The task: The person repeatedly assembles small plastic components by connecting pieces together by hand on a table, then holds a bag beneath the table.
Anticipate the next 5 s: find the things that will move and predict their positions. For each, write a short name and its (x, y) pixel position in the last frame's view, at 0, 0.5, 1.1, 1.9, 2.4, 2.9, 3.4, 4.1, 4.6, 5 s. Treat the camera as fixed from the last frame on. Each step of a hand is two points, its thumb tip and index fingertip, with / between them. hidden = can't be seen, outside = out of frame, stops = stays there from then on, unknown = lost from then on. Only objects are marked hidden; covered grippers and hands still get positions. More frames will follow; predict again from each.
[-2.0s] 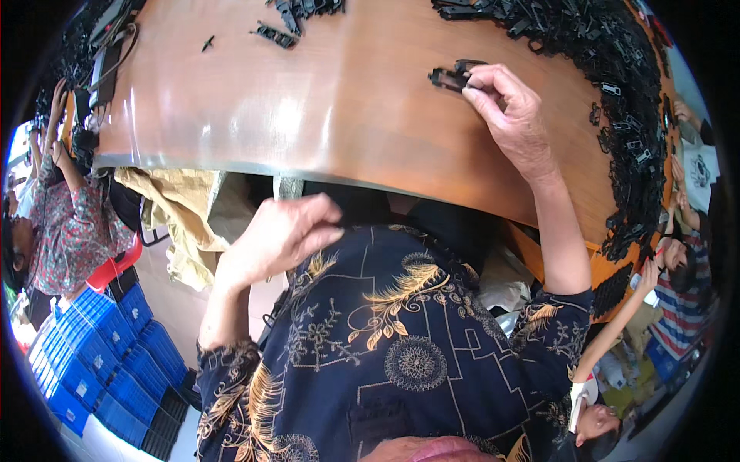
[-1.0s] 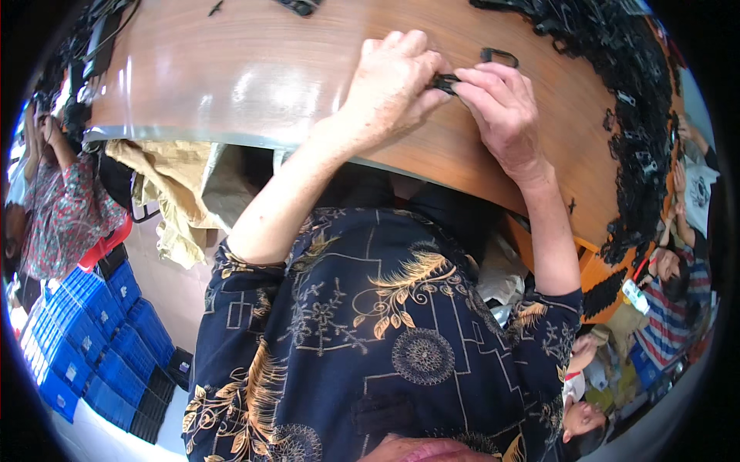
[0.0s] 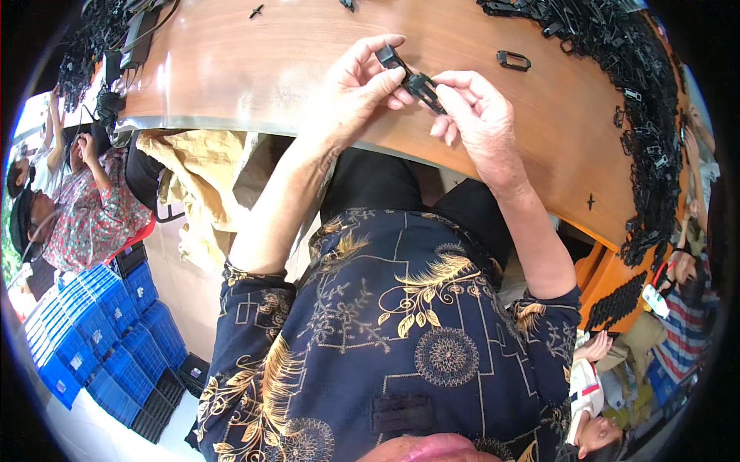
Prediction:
black plastic buckle frame with insert: (425, 92) (423, 94) (430, 99) (439, 88) (442, 103) (412, 110) (384, 119) (408, 143) (389, 136) (373, 131)
black plastic clip base: (392, 61) (407, 78) (413, 87) (425, 84) (443, 102) (413, 110) (384, 119) (408, 143) (388, 136) (373, 130)
black plastic buckle frame: (513, 60) (513, 60) (513, 60) (513, 60) (513, 60) (475, 62) (429, 79) (443, 111) (456, 108) (459, 100)
small black plastic insert: hidden hidden hidden hidden hidden (547, 103) (518, 90) (447, 111) (457, 109) (460, 101)
left hand: (401, 72)/(399, 40) (394, 68)/(406, 55) (413, 90)/(423, 73) (455, 93)/(436, 50) (489, 55)/(474, 68) (465, 70)/(460, 54) (412, 61)/(436, 59) (444, 84)/(456, 116) (329, 3)/outside (336, 32)/(331, 20)
right hand: (443, 91)/(431, 84) (435, 95)/(431, 89) (443, 98)/(440, 94) (462, 86)/(461, 81) (623, 126)/(619, 100) (556, 111)/(553, 91) (527, 100)/(523, 90) (471, 126)/(460, 109) (471, 118)/(461, 99) (470, 106)/(464, 93)

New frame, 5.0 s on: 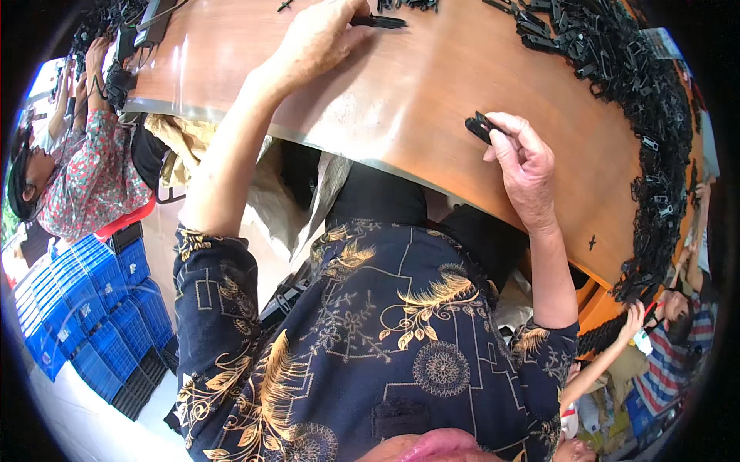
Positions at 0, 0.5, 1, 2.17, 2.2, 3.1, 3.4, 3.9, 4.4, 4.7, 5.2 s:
black plastic buckle frame with insert: (392, 150) (372, 141) (380, 161) hidden hidden hidden hidden hidden hidden hidden hidden
black plastic clip base: (392, 150) (372, 141) (380, 161) hidden hidden hidden hidden hidden hidden hidden hidden
black plastic buckle frame: (482, 128) (455, 127) (459, 131) (297, 183) (297, 183) hidden hidden hidden hidden hidden hidden
small black plastic insert: (482, 128) (455, 125) (459, 130) (296, 183) (296, 183) hidden hidden hidden hidden hidden hidden
black plastic clip base: (377, 22) (444, 101) (455, 122) (296, 183) (296, 183) hidden hidden hidden hidden hidden hidden
black plastic buckle frame: hidden hidden hidden hidden hidden hidden (454, 37) (466, 89) (488, 129) (485, 141) (471, 176)
small black plastic insert: hidden hidden hidden hidden hidden hidden hidden (619, 177) (595, 154) (511, 143) (478, 165)
left hand: (363, 36)/(359, 23) (435, 86)/(435, 102) (452, 119)/(449, 117) (313, 189)/(308, 176) (294, 185)/(286, 172) (511, 40)/(514, 24) (455, 52)/(440, 41) (464, 91)/(459, 93) (472, 117)/(484, 114) (474, 118)/(498, 114) (466, 142)/(497, 157)
right hand: (491, 135)/(486, 121) (469, 128)/(466, 116) (469, 132)/(470, 122) (484, 132)/(485, 112) (511, 108)/(513, 92) (599, 99)/(607, 86) (624, 157)/(634, 150) (616, 181)/(624, 175) (598, 162)/(597, 158) (527, 156)/(525, 143) (493, 193)/(489, 180)

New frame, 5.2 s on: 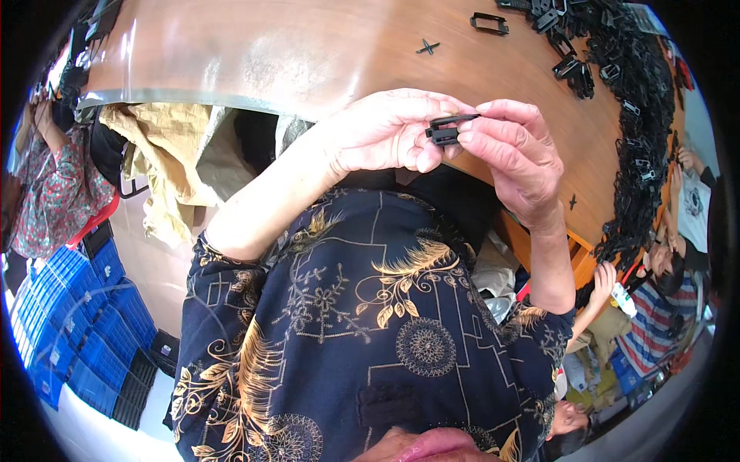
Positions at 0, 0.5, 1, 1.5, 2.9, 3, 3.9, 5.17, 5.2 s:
black plastic buckle frame: (445, 133) (434, 143) (436, 86) (439, 69) (426, 77) (429, 78) (411, 47) hidden hidden
small black plastic insert: (453, 120) (434, 143) (436, 86) (439, 69) (426, 77) (429, 78) (411, 47) hidden hidden
black plastic clip base: hidden hidden hidden outside (412, 73) (417, 75) (411, 47) hidden hidden
black plastic buckle frame: (489, 23) (489, 23) (489, 23) (489, 23) (489, 23) (489, 23) (489, 25) (490, 63) (490, 63)
left hand: (439, 96)/(473, 113) (438, 112)/(456, 137) outside outside (440, 91)/(432, 42) (450, 89)/(436, 39) (468, 12)/(468, 1) (457, 45)/(461, 24) (457, 46)/(460, 25)
right hand: (471, 150)/(466, 135) (460, 164)/(454, 146) (455, 110)/(455, 86) (456, 81)/(456, 65) (452, 91)/(446, 77) (462, 89)/(455, 74) (619, 150)/(623, 142) (494, 53)/(497, 47) (494, 54)/(497, 47)

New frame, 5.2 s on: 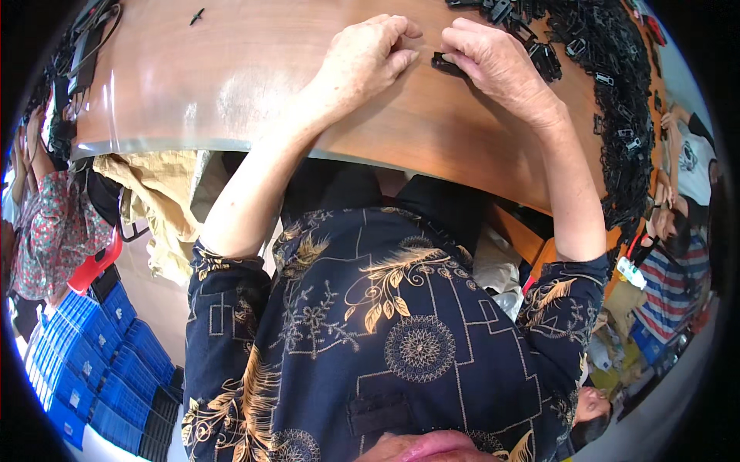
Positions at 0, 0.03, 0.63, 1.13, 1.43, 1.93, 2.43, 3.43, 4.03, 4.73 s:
black plastic buckle frame: hidden hidden hidden (369, 131) (337, 111) (282, 81) (302, 123) hidden hidden hidden
small black plastic insert: hidden hidden hidden (369, 131) (337, 111) (282, 81) (302, 123) hidden hidden hidden
black plastic clip base: hidden hidden hidden (369, 131) (337, 111) (282, 81) (302, 123) hidden hidden hidden
black plastic buckle frame: (447, 64) (447, 64) (452, 82) (433, 53) (413, 60) (388, 61) (364, 78) (290, 155) hidden hidden
black plastic clip base: hidden hidden hidden hidden hidden (320, 24) (347, 62) (279, 159) hidden hidden
left hand: (414, 53)/(415, 31) (414, 53)/(414, 31) (435, 92)/(430, 80) (419, 68)/(416, 74) outside (316, 18)/(327, 7) (339, 71)/(353, 44) (300, 163)/(298, 155) (211, 188)/(201, 184) (413, 101)/(415, 79)
right hand: (451, 53)/(453, 46) (452, 53)/(453, 46) (453, 66)/(446, 73) (443, 57)/(423, 42) (422, 59)/(404, 51) (405, 60)/(387, 49) (384, 74)/(370, 69) (307, 153)/(307, 135) (592, 114)/(601, 109) (550, 46)/(543, 41)

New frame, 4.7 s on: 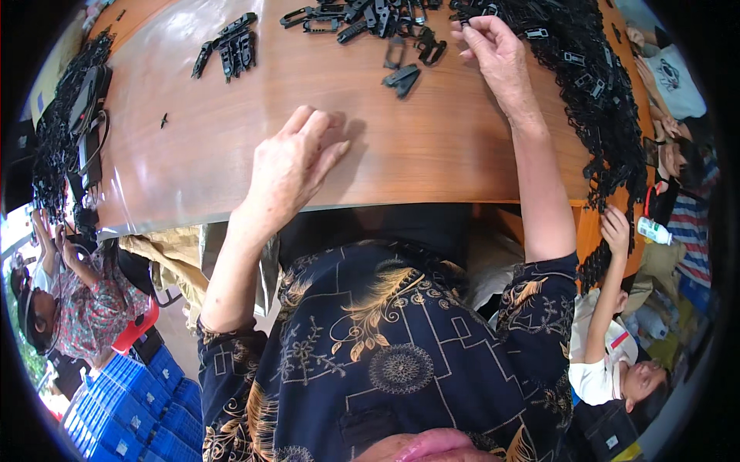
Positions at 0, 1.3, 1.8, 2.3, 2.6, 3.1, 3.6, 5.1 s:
black plastic buckle frame with insert: hidden (350, 110) (334, 128) (319, 135) (312, 125) (298, 130) (310, 144) hidden
black plastic clip base: hidden hidden hidden hidden (250, 90) (282, 119) (299, 146) hidden
black plastic buckle frame: hidden hidden (384, 103) (384, 103) (384, 103) (384, 103) (384, 103) (377, 87)
left hand: (341, 145)/(336, 125) (357, 126)/(348, 97) (316, 113)/(313, 106) (233, 54)/(230, 46) (259, 91)/(257, 69) (262, 119)/(287, 101) (326, 153)/(319, 114) (371, 99)/(361, 89)
right hand: (465, 29)/(459, 27) (379, 111)/(361, 107) (350, 136)/(334, 120) (337, 140)/(323, 127) (322, 122)/(317, 113) (307, 126)/(305, 120) (332, 152)/(324, 138) (417, 57)/(413, 54)

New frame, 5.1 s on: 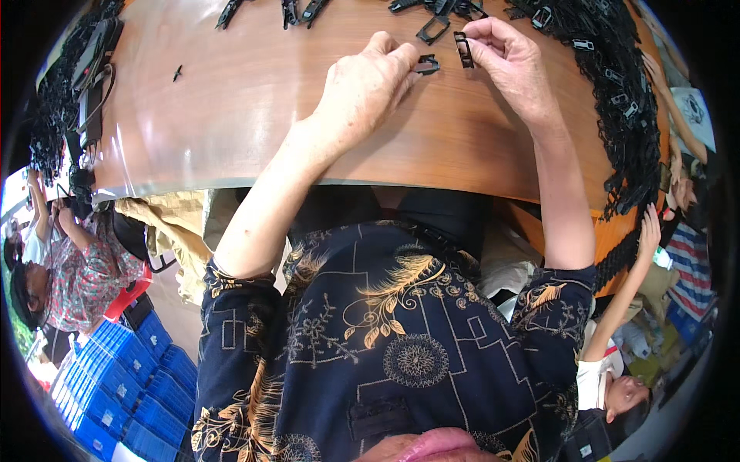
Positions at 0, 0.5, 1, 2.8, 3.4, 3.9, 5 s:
black plastic buckle frame with insert: hidden hidden hidden (316, 92) (320, 145) (315, 170) hidden
black plastic clip base: hidden hidden hidden (316, 92) (320, 145) (315, 170) hidden
black plastic buckle frame: (425, 65) (405, 83) (387, 82) (376, 64) (325, 92) (336, 97) (246, 209)
small black plastic insert: (464, 50) (435, 66) (418, 70) (383, 64) (339, 87) (348, 90) (247, 208)
black plastic clip base: hidden hidden hidden (333, 26) (325, 74) (334, 84) (247, 208)
left hand: (411, 76)/(403, 64) (405, 102)/(399, 74) (397, 97)/(386, 71) (341, 27)/(337, 17) (303, 61)/(330, 50) (310, 78)/(335, 72) (263, 207)/(255, 203)
right hand: (466, 42)/(461, 38) (432, 58)/(423, 49) (434, 75)/(427, 72) (397, 74)/(390, 60) (355, 89)/(352, 79) (367, 93)/(361, 85) (335, 172)/(336, 157)

